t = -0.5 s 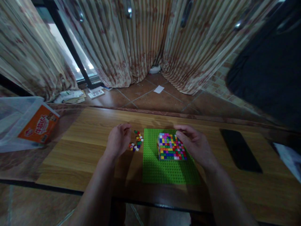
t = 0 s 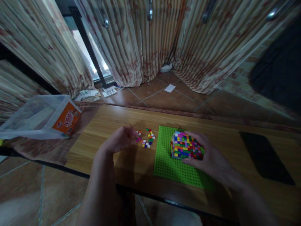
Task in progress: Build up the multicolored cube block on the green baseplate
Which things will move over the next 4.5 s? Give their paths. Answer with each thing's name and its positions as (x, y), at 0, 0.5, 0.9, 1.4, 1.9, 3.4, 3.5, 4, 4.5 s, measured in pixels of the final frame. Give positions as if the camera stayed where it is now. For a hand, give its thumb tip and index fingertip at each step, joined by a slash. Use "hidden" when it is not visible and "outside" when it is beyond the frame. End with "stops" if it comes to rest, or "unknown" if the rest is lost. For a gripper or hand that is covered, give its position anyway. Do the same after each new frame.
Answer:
small magenta brick: (140, 134) (143, 136) (153, 139) (174, 145) (187, 139) (185, 135) stops
left hand: (139, 141)/(138, 141) (141, 140)/(143, 140) (148, 137)/(148, 139) (176, 148)/(174, 146) (177, 143)/(179, 142) (161, 130)/(161, 129) (160, 130)/(161, 129) (158, 128)/(159, 127) (158, 128)/(158, 128)
right hand: (184, 158)/(184, 134) (186, 158)/(187, 134) (187, 159)/(187, 134) (183, 149)/(180, 142) (190, 140)/(184, 138) (187, 135)/(188, 139) (188, 134)/(189, 138) (187, 132)/(186, 134) (185, 132)/(184, 135)

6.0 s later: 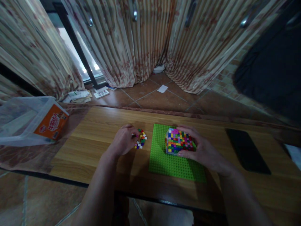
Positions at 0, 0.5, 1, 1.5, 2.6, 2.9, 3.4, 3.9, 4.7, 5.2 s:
small magenta brick: hidden (159, 137) (164, 143) (181, 131) (178, 131) (178, 131) (178, 131) (178, 131) (178, 131) hidden
small white brick: hidden hidden hidden hidden hidden hidden hidden (146, 137) (154, 134) (158, 138)
left hand: (136, 138)/(139, 139) (161, 140)/(161, 138) (168, 146)/(169, 139) (166, 143)/(167, 139) (168, 148)/(169, 144) (168, 148)/(169, 144) (146, 132)/(147, 132) (145, 137)/(148, 139) (154, 136)/(157, 136) (161, 138)/(160, 139)
right hand: (178, 153)/(176, 130) (173, 140)/(169, 139) (167, 146)/(160, 142) (184, 133)/(180, 132) (178, 132)/(177, 131) (179, 131)/(177, 131) (180, 133)/(177, 131) (181, 132)/(178, 131) (186, 131)/(184, 129) (173, 142)/(169, 139)

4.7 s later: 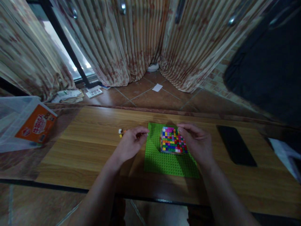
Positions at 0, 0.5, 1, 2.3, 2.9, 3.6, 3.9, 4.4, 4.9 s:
small white brick: (148, 134) (152, 137) (159, 141) (160, 143) (174, 130) stops
left hand: (148, 135)/(151, 135) (155, 137)/(154, 138) (163, 140)/(161, 145) (165, 145)/(164, 144) (164, 144)/(163, 143) (164, 145)/(163, 144) (163, 145)/(163, 144) (141, 131)/(142, 131) (136, 136)/(141, 137)
right hand: (180, 129)/(177, 127) (167, 141)/(163, 138) (160, 147)/(159, 146) (162, 143)/(159, 143) (175, 131)/(174, 131) (172, 131)/(172, 128) (171, 131)/(171, 129) (179, 125)/(176, 125) (178, 126)/(175, 127)

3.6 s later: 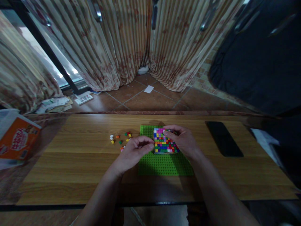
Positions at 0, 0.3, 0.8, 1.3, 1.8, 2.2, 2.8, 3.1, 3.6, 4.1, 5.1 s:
small white brick: hidden hidden hidden hidden (131, 140) (145, 136) (152, 139) (165, 131) (169, 130) (166, 129) (166, 129)
small white brick: (111, 136) (111, 136) (111, 136) (111, 136) (111, 136) (111, 136) (111, 136) (112, 136) (112, 136) (119, 138) (123, 134)
left hand: (156, 147)/(155, 146) (155, 147)/(155, 146) (133, 135)/(134, 135) (129, 141)/(134, 141) (130, 139)/(133, 142) (146, 137)/(146, 136) (153, 142)/(152, 137) (136, 133)/(136, 131) (118, 138)/(115, 139) (118, 140)/(122, 139) (124, 136)/(125, 137)
right hand: (163, 132)/(163, 129) (162, 132)/(162, 130) (169, 126)/(166, 126) (168, 126)/(165, 128) (169, 126)/(166, 127) (161, 136)/(158, 135) (153, 142)/(150, 142) (168, 133)/(165, 133) (170, 130)/(169, 131) (168, 129)/(166, 132) (168, 130)/(165, 130)

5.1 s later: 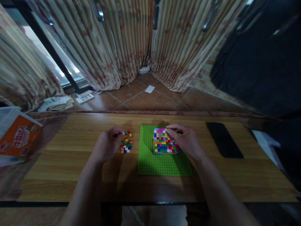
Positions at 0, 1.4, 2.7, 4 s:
small white brick: (123, 133) (147, 139) (168, 132) (166, 130)
left hand: (124, 135)/(125, 136) (148, 140)/(150, 138) (142, 138)/(144, 139) (119, 132)/(122, 131)
right hand: (168, 130)/(165, 130) (149, 142)/(146, 141) (169, 132)/(169, 133) (165, 132)/(165, 129)

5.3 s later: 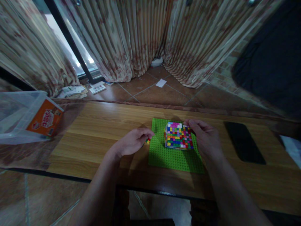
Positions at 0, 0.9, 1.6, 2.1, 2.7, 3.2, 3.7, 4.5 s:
small yellow brick: hidden hidden (144, 140) (153, 136) (189, 127) (186, 126) (185, 124) (182, 124)
pile of loose colorful bricks: (148, 140) (138, 143) (138, 143) (138, 143) hidden hidden hidden hidden
left hand: (149, 137)/(155, 140) (141, 123)/(143, 121) (144, 125)/(145, 124) (155, 135)/(155, 136) (158, 130)/(159, 130) (162, 131)/(160, 130) stops
right hand: (189, 120)/(186, 123) (150, 150)/(144, 142) (144, 141)/(142, 140) (154, 137)/(148, 134) (192, 127)/(189, 126) (190, 127)/(183, 127) (188, 124)/(184, 118) (184, 123)/(183, 114)

